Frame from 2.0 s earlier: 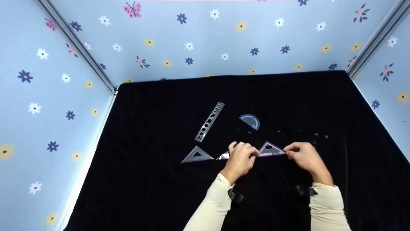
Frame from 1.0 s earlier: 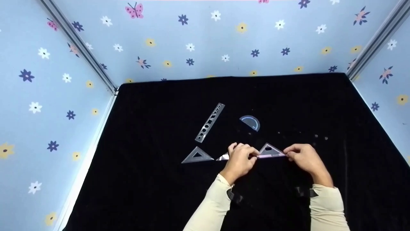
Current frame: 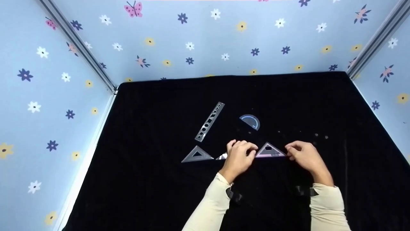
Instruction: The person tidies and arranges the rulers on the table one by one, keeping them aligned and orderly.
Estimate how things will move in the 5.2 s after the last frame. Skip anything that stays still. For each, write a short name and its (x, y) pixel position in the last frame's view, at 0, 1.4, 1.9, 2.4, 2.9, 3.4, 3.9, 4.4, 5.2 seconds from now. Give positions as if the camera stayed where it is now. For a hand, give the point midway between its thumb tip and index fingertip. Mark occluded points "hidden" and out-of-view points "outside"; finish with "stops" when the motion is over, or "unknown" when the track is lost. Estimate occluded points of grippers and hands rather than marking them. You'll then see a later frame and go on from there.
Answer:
left hand: (251, 147) (243, 143) (243, 144) (242, 141) (240, 134) (238, 128) (237, 123) stops
right hand: (282, 145) (281, 143) (280, 142) (275, 139) (268, 133) (262, 129) (258, 130) (257, 130) (255, 130)

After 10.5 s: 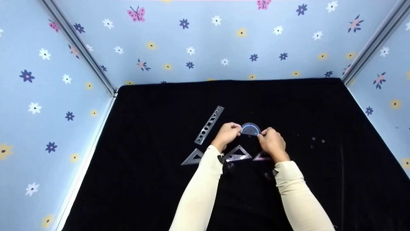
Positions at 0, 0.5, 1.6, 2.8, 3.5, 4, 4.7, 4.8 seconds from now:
blue semicircular protractor: (250, 129) (251, 129) (251, 129) (259, 129) (271, 136) (281, 140) (292, 147) (292, 148)
left hand: (237, 126) (237, 126) (237, 125) (245, 124) (255, 134) (265, 136) (276, 144) (275, 145)
right hand: (255, 132) (256, 132) (257, 132) (265, 132) (278, 139) (287, 143) (299, 149) (299, 149)

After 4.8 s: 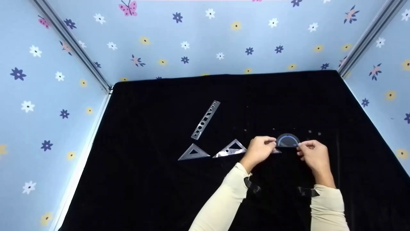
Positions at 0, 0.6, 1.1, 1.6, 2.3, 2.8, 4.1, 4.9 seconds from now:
pink-edged set square: (275, 151) (275, 151) (275, 151) (275, 151) (275, 151) (275, 151) (264, 145) (257, 146)
left hand: (271, 139) (271, 144) (273, 147) (274, 149) (275, 156) (276, 160) (275, 153) (268, 150)

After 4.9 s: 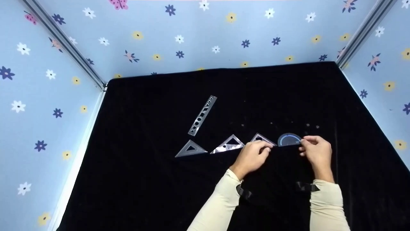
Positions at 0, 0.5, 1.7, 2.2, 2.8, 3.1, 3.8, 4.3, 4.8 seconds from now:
left hand: (266, 144) (264, 143) (221, 135) (206, 129) (192, 125) (187, 126) (186, 127) (185, 127) (182, 128)
right hand: (298, 136) (298, 135) (255, 117) (240, 112) (227, 106) (222, 102) (213, 98) stops

